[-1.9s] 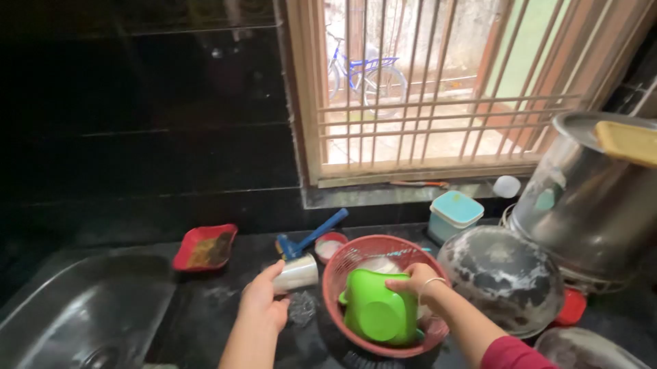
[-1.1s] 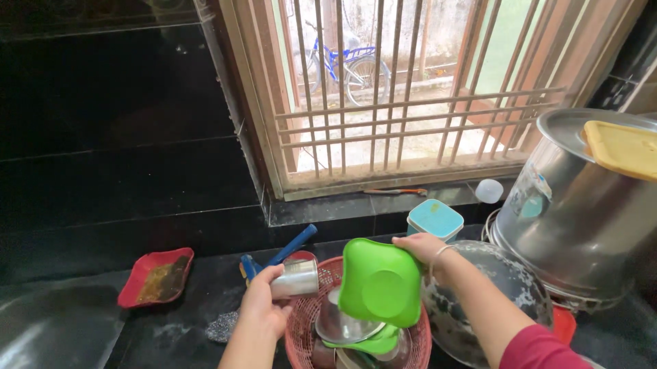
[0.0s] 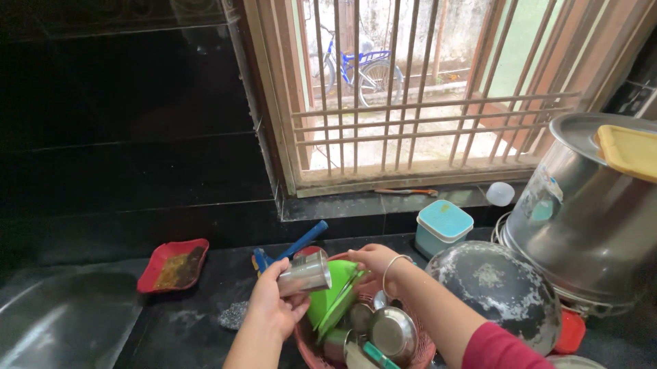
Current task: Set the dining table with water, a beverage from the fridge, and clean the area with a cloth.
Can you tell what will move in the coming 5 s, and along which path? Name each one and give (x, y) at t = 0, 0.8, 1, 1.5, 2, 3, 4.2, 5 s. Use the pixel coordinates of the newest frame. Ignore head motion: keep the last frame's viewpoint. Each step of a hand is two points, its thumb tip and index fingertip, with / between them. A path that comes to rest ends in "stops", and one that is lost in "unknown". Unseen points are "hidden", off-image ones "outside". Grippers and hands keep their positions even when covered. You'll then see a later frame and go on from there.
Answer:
steel tumbler: (305, 275) (311, 288) (315, 291) (320, 277) (324, 279) (477, 346) hidden hidden
green square plastic bowl: (331, 290) (347, 272) (347, 272) (347, 272) (347, 272) (347, 272) hidden hidden
shallow steel bowl: (346, 293) (346, 296) (353, 286) (348, 301) (352, 309) (352, 309) hidden hidden
green plastic lid: (340, 306) (353, 310) (353, 318) (342, 331) (351, 320) (351, 320) hidden hidden
steel spoon: (381, 300) (381, 300) hidden hidden hidden outside hidden hidden
left hand: (284, 261)/(295, 267) (291, 273)/(302, 275) (296, 276)/(306, 279) (301, 263)/(310, 266) (305, 266)/(313, 269) (474, 301)/(493, 308) unknown
right hand: (351, 250)/(352, 257) (378, 286)/(381, 293) (388, 296)/(381, 286) (375, 297)/(376, 298) (379, 293)/(373, 286) outside unknown

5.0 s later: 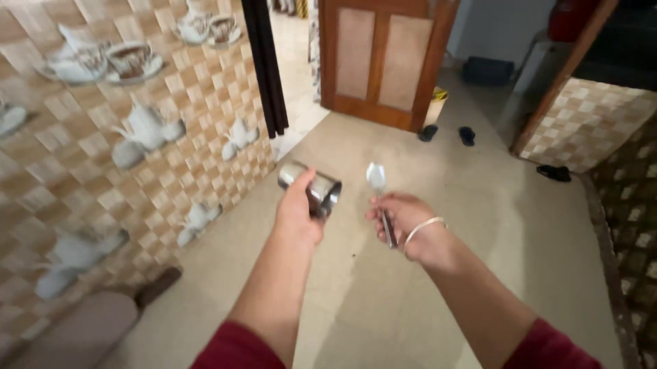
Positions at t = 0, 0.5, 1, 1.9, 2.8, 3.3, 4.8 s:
steel tumbler: (310, 189) (327, 118) (353, 63) (361, 28) (368, 12) (327, 9) outside
steel spoon: (382, 203) (373, 114) (382, 70) (386, 30) (386, 9) (346, 3) outside
left hand: (311, 170)/(313, 175) (335, 108)/(324, 110) (364, 66)/(350, 59) (361, 18)/(360, 25) (358, 8)/(368, 10) (318, 4)/(326, 6) outside
right hand: (376, 204)/(377, 208) (372, 111)/(364, 114) (384, 78)/(379, 75) (389, 33)/(388, 37) (388, 10)/(386, 12) (347, 4)/(347, 5) outside

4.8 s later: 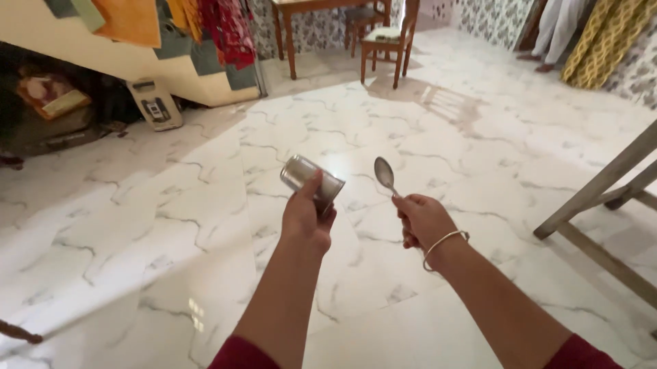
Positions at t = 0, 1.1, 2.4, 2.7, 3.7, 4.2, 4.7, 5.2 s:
steel tumbler: (312, 180) (318, 29) outside outside outside outside stops
steel spoon: (393, 190) (361, 45) outside outside outside outside outside outside
left hand: (316, 173)/(317, 180) (324, 31)/(311, 40) outside/(308, 4) outside outside outside stops
right hand: (396, 201)/(401, 217) (364, 47)/(359, 48) (340, 1)/(339, 4) outside outside outside (308, 1)/(307, 2) (308, 1)/(307, 1)

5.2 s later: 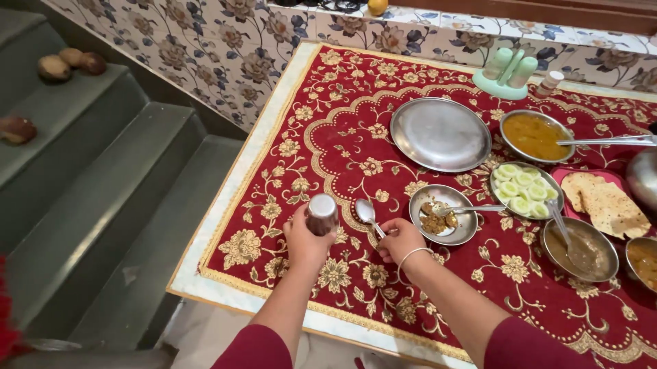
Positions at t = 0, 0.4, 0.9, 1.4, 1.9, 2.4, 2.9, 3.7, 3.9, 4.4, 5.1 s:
steel spoon: (375, 224) (373, 213) (480, 179) (526, 194) (528, 192) (616, 286) hidden hidden hidden hidden hidden
left hand: (335, 237)/(308, 205) (321, 245)/(296, 228) (330, 212)/(323, 209) (444, 194)/(444, 182) (440, 205)/(447, 195) (288, 200)/(291, 181) outside unknown
right hand: (383, 240)/(382, 231) (378, 231)/(377, 222) (470, 193)/(479, 187) (517, 208)/(529, 195) (518, 206)/(523, 193) (313, 178)/(272, 191) outside unknown

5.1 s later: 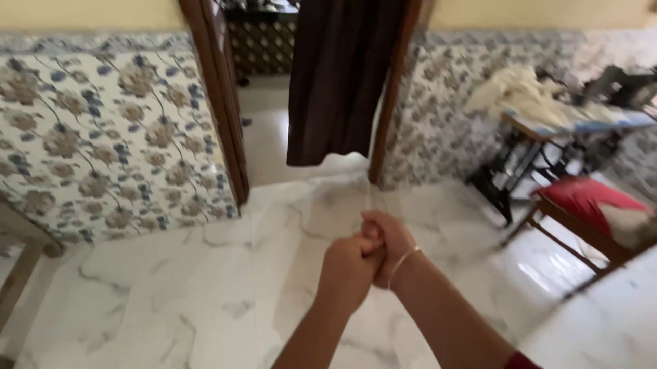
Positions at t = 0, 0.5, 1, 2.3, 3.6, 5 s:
left hand: (383, 248)/(383, 249) (326, 123)/(329, 125) (311, 71)/(313, 73) (321, 16)/(321, 21) outside outside
right hand: (363, 207)/(380, 229) (323, 110)/(329, 119) (307, 68)/(312, 71) (334, 26)/(333, 28) (426, 5)/(424, 6) outside

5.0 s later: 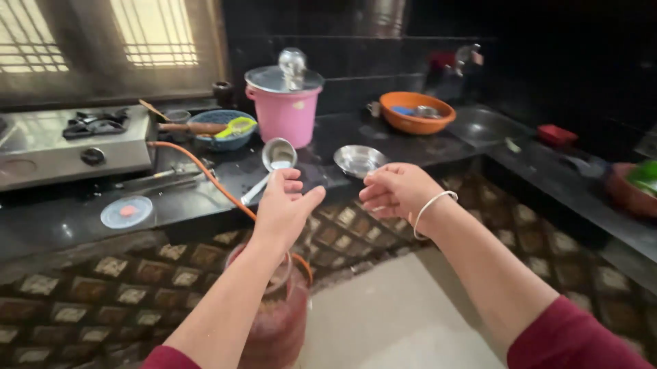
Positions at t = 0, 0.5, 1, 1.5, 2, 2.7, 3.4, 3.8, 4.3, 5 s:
small flared steel cup: (293, 80) (293, 80) (293, 80) (293, 80) (293, 80) (280, 89) (277, 91) stops
round steel water pot (lota): (292, 63) (292, 63) (292, 63) (291, 65) (295, 64) (295, 64) (295, 64) (294, 65) (299, 69) (308, 80)
left hand: (320, 192)/(298, 175) (296, 104)/(277, 94) (285, 78)/(267, 64) (278, 72)/(265, 66) (269, 86)/(260, 77) (266, 90)/(264, 88) (265, 91)/(261, 79) (263, 95)/(248, 88) (259, 97)/(248, 95) (257, 98)/(248, 97)
right hand: (371, 178)/(368, 186) (340, 106)/(341, 113) (326, 74)/(326, 79) (303, 59)/(304, 48) (283, 75)/(269, 51) (281, 84)/(275, 85) (278, 75)/(277, 78) (293, 76)/(284, 56) (298, 59)/(302, 45) (297, 61)/(310, 65)

